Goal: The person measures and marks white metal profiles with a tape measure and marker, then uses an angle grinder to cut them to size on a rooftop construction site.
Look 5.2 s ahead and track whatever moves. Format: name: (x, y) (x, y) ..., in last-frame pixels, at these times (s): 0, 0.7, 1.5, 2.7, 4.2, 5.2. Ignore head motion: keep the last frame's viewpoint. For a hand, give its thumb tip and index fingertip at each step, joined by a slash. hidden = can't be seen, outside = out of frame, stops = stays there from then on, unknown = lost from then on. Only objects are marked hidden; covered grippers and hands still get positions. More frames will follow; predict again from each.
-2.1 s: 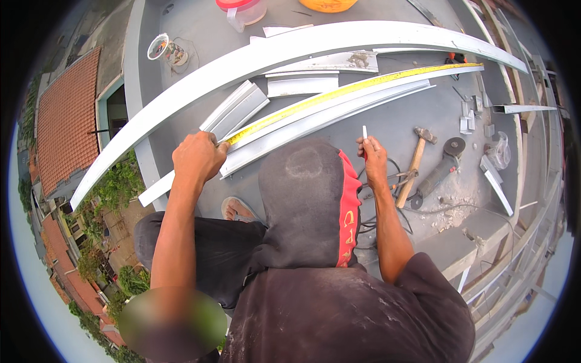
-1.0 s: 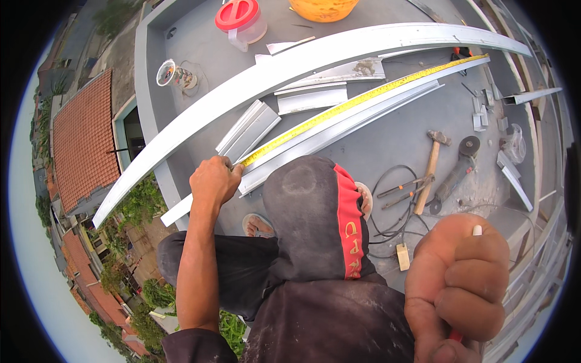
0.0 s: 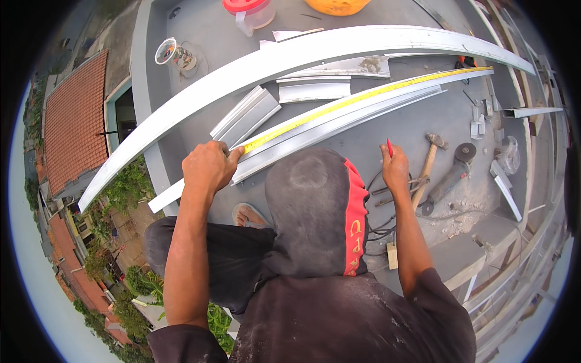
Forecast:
yellow tape measure: (241, 151) (239, 152) (238, 152) (236, 157) (225, 175) (220, 177)
red marker pen: (389, 148) (332, 84) (331, 107) (366, 102) (381, 120) (383, 102)
long white metal channel profile: (318, 119) (318, 119) (318, 119) (318, 119) (367, 105) (362, 91)
right hand: (386, 144)/(388, 141) (331, 103)/(316, 79) (308, 115)/(310, 115) (343, 85)/(337, 82) (369, 95)/(375, 116) (372, 80)/(371, 87)

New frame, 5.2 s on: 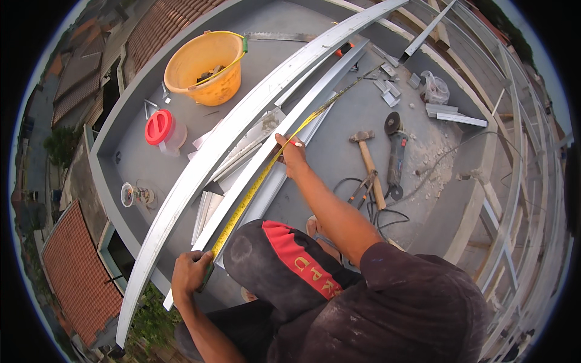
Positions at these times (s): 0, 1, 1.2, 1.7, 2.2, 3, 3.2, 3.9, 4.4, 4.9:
yellow tape measure: (207, 270) (168, 284) (173, 283) (192, 270) (192, 265) (195, 262) (193, 260) (193, 256) (186, 247) (142, 251)
red marker pen: (296, 143) (298, 153) (286, 148) (297, 156) (295, 156) (299, 153) (294, 153) (305, 150) (297, 156) (295, 157)
long white metal channel profile: (275, 147) (262, 149) (268, 149) (282, 160) (280, 154) (280, 154) (273, 156) (255, 182) (274, 154) (278, 150)
left hand: (210, 253)/(206, 262) (175, 266)/(172, 275) (180, 266)/(178, 276) (201, 252)/(202, 258) (198, 248)/(196, 254) (203, 244)/(199, 251) (198, 244)/(194, 252) (190, 252)/(192, 251) (191, 236)/(190, 237) (141, 250)/(137, 252)
right hand: (277, 133)/(280, 139) (287, 142)/(287, 152) (276, 145)/(277, 154) (283, 154)/(282, 158) (281, 155)/(283, 160) (284, 154)/(286, 158) (279, 155)/(282, 159) (287, 153)/(290, 156) (282, 156)/(285, 161) (281, 157)/(283, 162)

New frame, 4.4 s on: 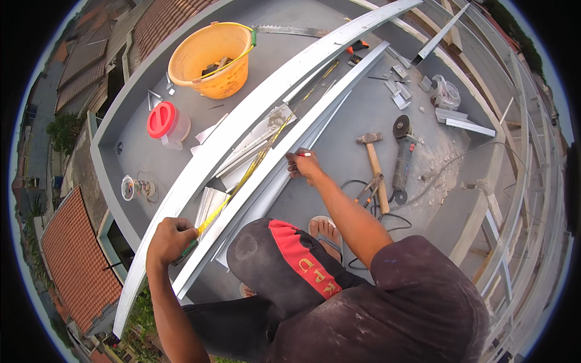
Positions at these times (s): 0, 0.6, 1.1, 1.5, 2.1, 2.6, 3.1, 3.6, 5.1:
yellow tape measure: (187, 245) (142, 249) (123, 266) (163, 228) (228, 174) (234, 182) (228, 205) (216, 230) (217, 230)
red marker pen: (303, 154) (300, 155) (300, 154) (297, 155) (298, 155) (298, 156) (296, 155) (311, 147) (246, 165)
long white metal channel profile: (280, 153) (279, 152) (278, 151) (278, 150) (282, 146) (282, 146) (280, 151) (262, 178) (245, 198)
left hand: (192, 234)/(191, 235) (141, 248)/(138, 250) (121, 264)/(117, 267) (170, 211)/(167, 212) (241, 157)/(236, 156) (245, 166)/(242, 167) (234, 187)/(227, 192) (213, 230)/(206, 237) (214, 230)/(206, 233)
right hand: (287, 154)/(291, 158) (286, 155)/(288, 160) (285, 155)/(287, 160) (283, 154)/(287, 160) (284, 154)/(288, 160) (283, 156)/(286, 162) (280, 156)/(284, 162) (291, 152)/(295, 154) (241, 181)/(246, 180)

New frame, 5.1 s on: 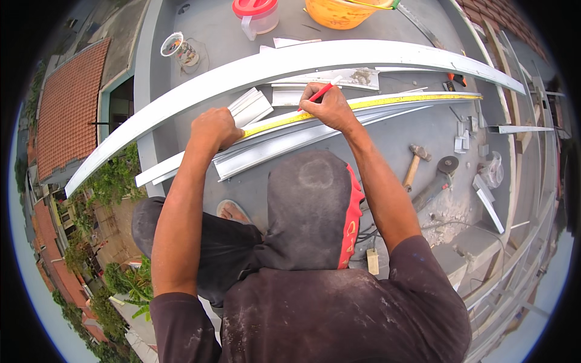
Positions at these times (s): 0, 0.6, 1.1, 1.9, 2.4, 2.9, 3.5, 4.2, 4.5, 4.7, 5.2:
yellow tape measure: (241, 135) (242, 135) (242, 134) (224, 143) (261, 134) (304, 150) (308, 155) hidden hidden hidden (298, 172)
red marker pen: (319, 93) (316, 94) (315, 95) (337, 113) (341, 96) (331, 94) (328, 92) (337, 99) (347, 103) (351, 104) (429, 180)
long white metal channel profile: (295, 123) (295, 123) (295, 123) (356, 107) (369, 101) (365, 104) (369, 104) (333, 107) (290, 118) (305, 112) (323, 99)
left hand: (240, 134)/(227, 132) (240, 133)/(227, 132) (240, 133)/(226, 133) (248, 133)/(230, 136) (275, 134)/(261, 130) (278, 155)/(272, 154) (278, 161)/(273, 158) (297, 169)/(290, 160) (310, 154)/(304, 146) (272, 117)/(260, 104) (253, 113)/(238, 100)
right hand: (304, 104)/(306, 106) (302, 107)/(305, 108) (301, 107)/(304, 107) (317, 115)/(324, 101) (329, 97)/(329, 94) (323, 98)/(323, 95) (321, 97)/(322, 94) (329, 98)/(328, 95) (334, 94)/(334, 88) (338, 93)/(340, 84) (428, 164)/(430, 157)

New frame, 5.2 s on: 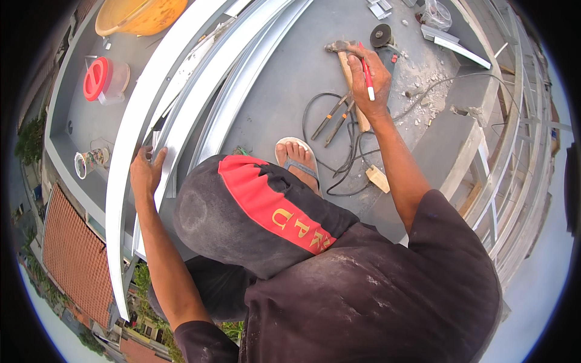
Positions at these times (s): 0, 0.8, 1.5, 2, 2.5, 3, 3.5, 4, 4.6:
red marker pen: (367, 73) (408, 140) (428, 190) (353, 130) (246, 107) (266, 126) (288, 104) (327, 149) (372, 200)
long white metal channel profile: (196, 91) (151, 150) stops
shorter white metal channel profile: (238, 82) (238, 82) (238, 82) (238, 82) (238, 82) (255, 116) (263, 93) (259, 96) (259, 96)
left hand: (166, 149)/(150, 149) (207, 166)/(209, 164) (220, 122)/(226, 103) (83, 118)/(91, 105) (65, 214)/(66, 201) (70, 200)/(70, 191) (74, 209)/(72, 200) (102, 234)/(96, 224) (175, 224)/(169, 211)
right hand: (351, 57)/(350, 48) (299, 74)/(297, 65) (422, 179)/(435, 169) (345, 123)/(346, 103) (251, 132)/(242, 118) (260, 130)/(257, 121) (281, 107)/(274, 93) (338, 161)/(336, 144) (369, 197)/(379, 184)

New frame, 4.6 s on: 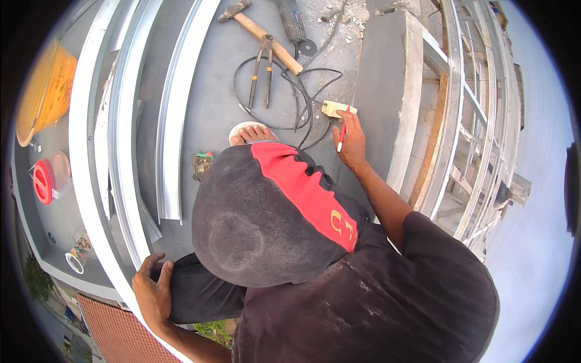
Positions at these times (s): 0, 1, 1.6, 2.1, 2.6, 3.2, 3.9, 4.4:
red marker pen: (343, 132) hidden (213, 71) (77, 216) (70, 243) (74, 231) (319, 125) hidden
small white marker cap: hidden hidden hidden (91, 253) (74, 268) (85, 279) hidden hidden
long white metal channel profile: (126, 104) (126, 104) (126, 104) (126, 104) (126, 104) (126, 104) (128, 118) (136, 131)
left hand: (169, 263)/(159, 254) (168, 281)/(156, 278) (159, 282)/(140, 276) (94, 255)/(88, 238) (71, 284)/(72, 265) (83, 288)/(84, 272) (146, 262)/(129, 252) (153, 229)/(124, 227)
right hand: (338, 130)/(341, 112) (254, 100)/(245, 92) (199, 86)/(196, 71) (79, 255)/(70, 237) (53, 265)/(49, 247) (77, 277)/(78, 262) (325, 133)/(324, 120) (288, 15)/(311, 7)

